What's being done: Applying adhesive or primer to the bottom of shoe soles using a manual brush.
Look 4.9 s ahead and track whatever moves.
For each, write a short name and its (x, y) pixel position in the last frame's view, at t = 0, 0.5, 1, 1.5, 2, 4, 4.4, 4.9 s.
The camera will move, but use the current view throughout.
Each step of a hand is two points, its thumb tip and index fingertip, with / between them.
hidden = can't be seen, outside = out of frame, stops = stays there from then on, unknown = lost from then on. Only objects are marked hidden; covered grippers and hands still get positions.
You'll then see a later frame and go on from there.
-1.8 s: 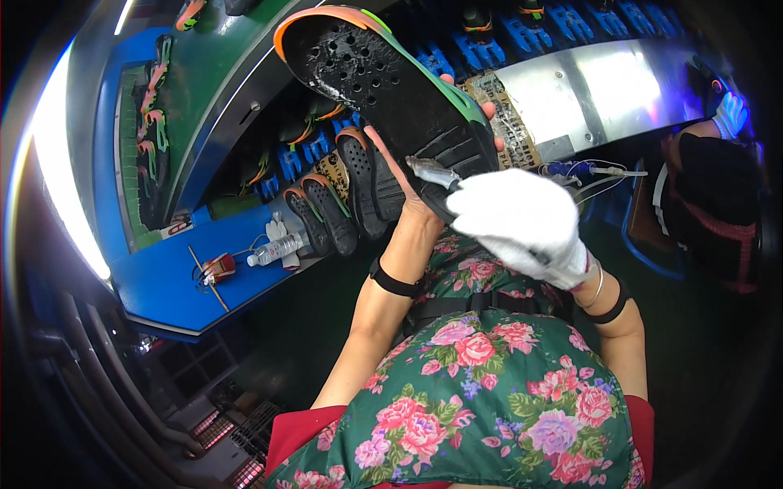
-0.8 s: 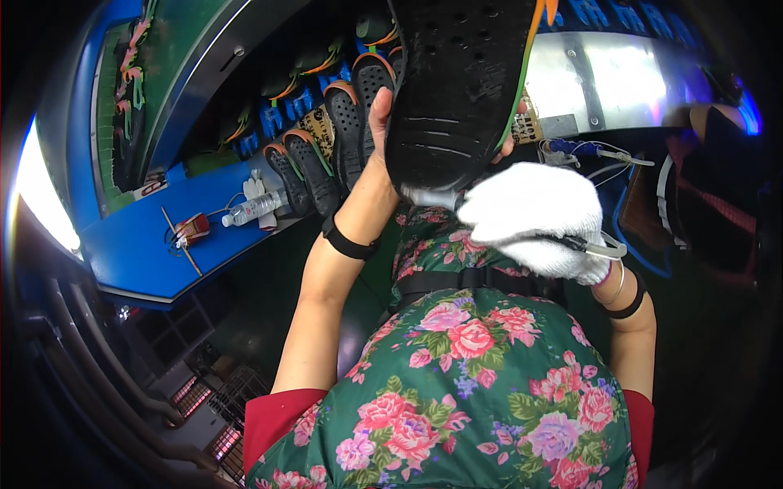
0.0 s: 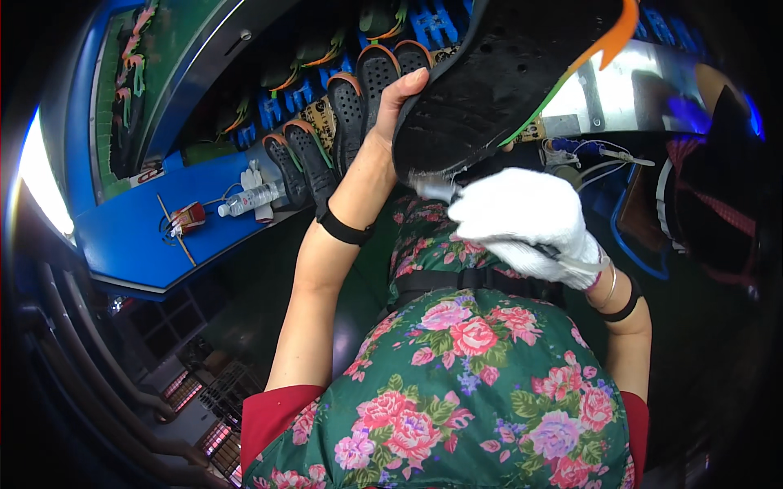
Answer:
glue brush with feed tube: (455, 192) (523, 14) (548, 95) (449, 129) (446, 131) (493, 116) (445, 115) (412, 70)
black sole with orange-green trim: (504, 76) (474, 106) (290, 88) (164, 47) (165, 30) (151, 37) stops
black sole with orange-green trim: hidden hidden hidden outside outside (320, 162) (438, 186) (433, 146)
left hand: (411, 68)/(477, 72) (423, 92)/(502, 103) (228, 133)/(321, 64) (146, 121)/(185, 73) (171, 57)/(133, 82) (220, 116)/(234, 100) (356, 121)/(435, 117) (355, 133)/(430, 99)
right hand: (484, 237)/(469, 229) (550, 59)/(532, 41) (590, 116)/(598, 101) (472, 133)/(464, 115) (468, 134)/(463, 118) (530, 142)/(522, 133) (480, 139)/(473, 109) (466, 128)/(442, 99)

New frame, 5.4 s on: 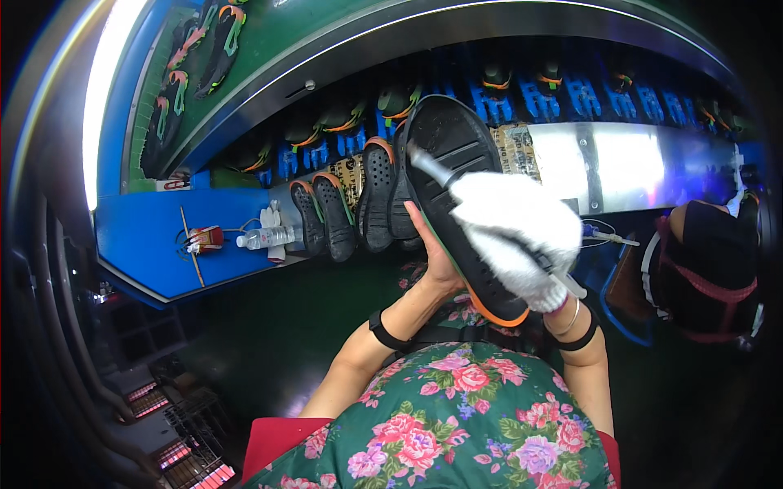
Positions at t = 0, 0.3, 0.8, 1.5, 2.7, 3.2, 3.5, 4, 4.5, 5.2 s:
glue brush with feed tube: (450, 181) (445, 192) (435, 212) (461, 191) (463, 236) (469, 237) (469, 242) (475, 242) (481, 236) (473, 255)
black sole with orange-green trim: (462, 208) (464, 199) (450, 198) (440, 194) (416, 152) (412, 145) (406, 141) (406, 137) (418, 133) (454, 150)
left hand: (395, 207)/(473, 182) (403, 207)/(474, 189) (403, 205)/(464, 186) (382, 193)/(463, 183) (346, 163)/(461, 141) (337, 163)/(462, 142) (334, 162)/(461, 139) (333, 150)/(457, 126) (336, 147)/(461, 126) (365, 115)/(507, 123)

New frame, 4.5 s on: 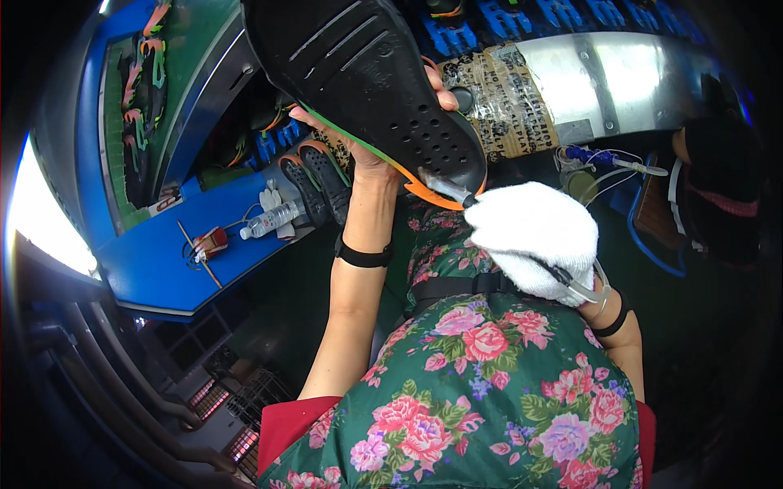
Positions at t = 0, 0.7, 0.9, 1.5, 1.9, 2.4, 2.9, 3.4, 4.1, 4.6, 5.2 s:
glue brush with feed tube: (465, 198) (459, 221) (469, 202) (448, 237) (492, 160) (488, 158) (478, 90) (463, 103) (437, 143) (455, 153) (455, 202)
black sole with orange-green trim: (367, 88) (422, 101) (436, 109) (485, 129) (463, 142) (455, 146) (468, 143) (467, 116) (414, 81) (384, 83) (397, 87)
left hand: (277, 136)/(411, 69) (288, 96)/(467, 51) (334, 59)/(428, 38) (429, 64)/(498, 106) (438, 114)/(481, 114) (379, 134)/(440, 110) (409, 154)/(494, 131) (407, 150)/(491, 129) (369, 113)/(478, 67) (346, 101)/(448, 45) (329, 113)/(442, 50)
right hand: (488, 243)/(472, 235) (494, 260)/(483, 251) (490, 246)/(479, 240) (488, 260)/(471, 261) (521, 179)/(517, 172) (523, 200)/(517, 195) (515, 185)/(492, 168) (493, 206)/(460, 169) (476, 213)/(459, 199) (485, 208)/(471, 197) (489, 237)/(480, 237)

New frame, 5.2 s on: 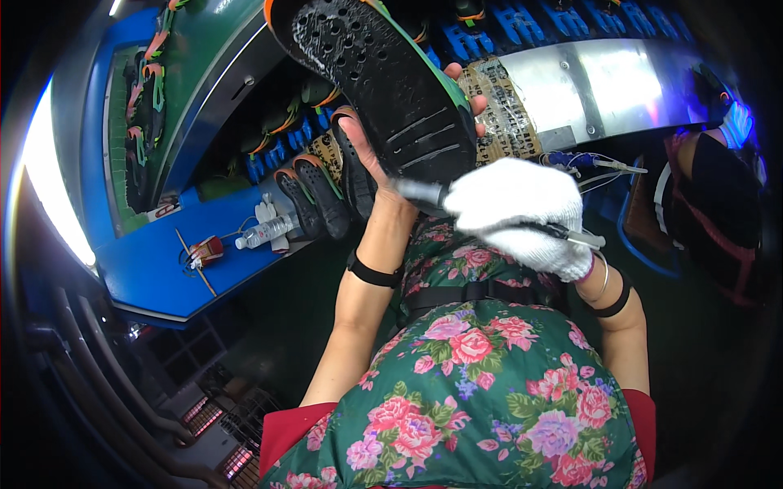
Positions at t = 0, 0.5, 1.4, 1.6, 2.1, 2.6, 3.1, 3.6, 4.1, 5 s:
glue brush with feed tube: (442, 196) (438, 209) (432, 226) (421, 207) (430, 189) (394, 208) (419, 160) (443, 165) (508, 136) (434, 141)
black sole with orange-green trim: (389, 95) (423, 101) (471, 121) (459, 99) (430, 105) (384, 128) (165, 105) (159, 89) stops
black sole with orange-green trim: hidden hidden hidden hidden hidden outside outside outside (200, 116) (437, 202)
left hand: (328, 120)/(430, 63) (348, 102)/(456, 70) (402, 105)/(446, 108) (382, 86)/(441, 82) (376, 108)/(428, 97) (347, 139)/(412, 116) (157, 151)/(178, 92) outside (174, 179)/(161, 175) (374, 178)/(462, 162)
right hand: (475, 228)/(466, 226) (472, 255)/(452, 251) (469, 266)/(444, 261) (451, 251)/(419, 246) (465, 197)/(454, 189) (433, 231)/(416, 235) (441, 165)/(434, 150) (457, 168)/(450, 153) (523, 147)/(523, 132) (468, 176)/(458, 157)

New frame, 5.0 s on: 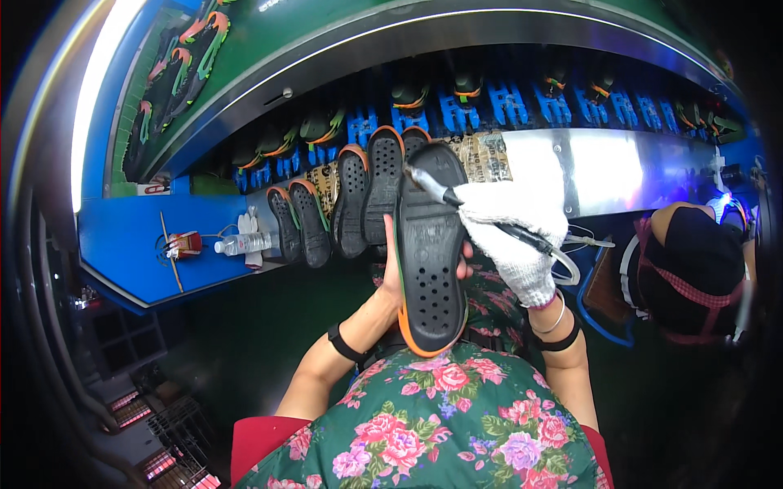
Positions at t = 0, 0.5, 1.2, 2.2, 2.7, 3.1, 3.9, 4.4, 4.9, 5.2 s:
glue brush with feed tube: (448, 196) (457, 148) (441, 187) (426, 225) (435, 225) (430, 236) (443, 244) (447, 253) stops
black sole with orange-green trim: (431, 249) (453, 223) (444, 215) (423, 194) (418, 178) (405, 163) (400, 161) (406, 160) (407, 154) (415, 153)
left hand: (376, 216)/(458, 219) (390, 205)/(465, 187) (385, 208)/(453, 192) (362, 189)/(453, 180) (344, 177)/(446, 169) (331, 173)/(431, 146) (314, 171)/(425, 137) (319, 171)/(433, 153) (316, 157)/(429, 133) (329, 154)/(437, 131)
right hand: (469, 230)/(464, 212) (466, 219)/(452, 188) (459, 249)/(451, 217) (455, 265)/(444, 248) (452, 277)/(434, 261) (452, 273)/(445, 265) (462, 277)/(459, 267) (463, 282)/(465, 273) (461, 294)/(460, 282) (459, 290)/(460, 282)

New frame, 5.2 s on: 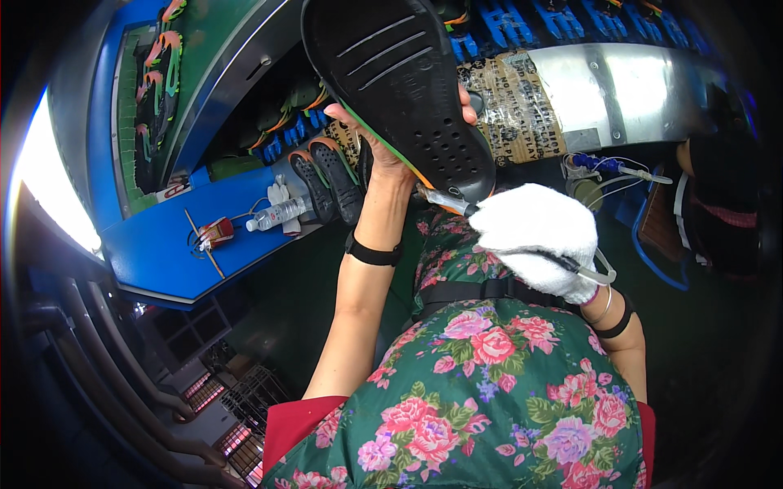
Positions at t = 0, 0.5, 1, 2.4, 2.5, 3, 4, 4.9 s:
glue brush with feed tube: (465, 208) (483, 200) (488, 216) (488, 212) (509, 164) (509, 168) (508, 80) (464, 151)
black sole with orange-green trim: (401, 93) (413, 95) (408, 91) (477, 134) (478, 142) (472, 140) (495, 138) (448, 95)
left hand: (311, 117)/(434, 59) (316, 107)/(442, 54) (311, 106)/(444, 56) (446, 84)/(504, 97) (451, 116)/(495, 120) (426, 139)/(478, 135) (440, 150)/(505, 135) (398, 117)/(502, 81)
right hand: (489, 250)/(487, 242) (510, 231)/(509, 226) (514, 236)/(510, 229) (515, 219)/(511, 211) (533, 180)/(529, 168) (527, 213)/(518, 203) (532, 164)/(510, 133) (498, 197)/(483, 185)

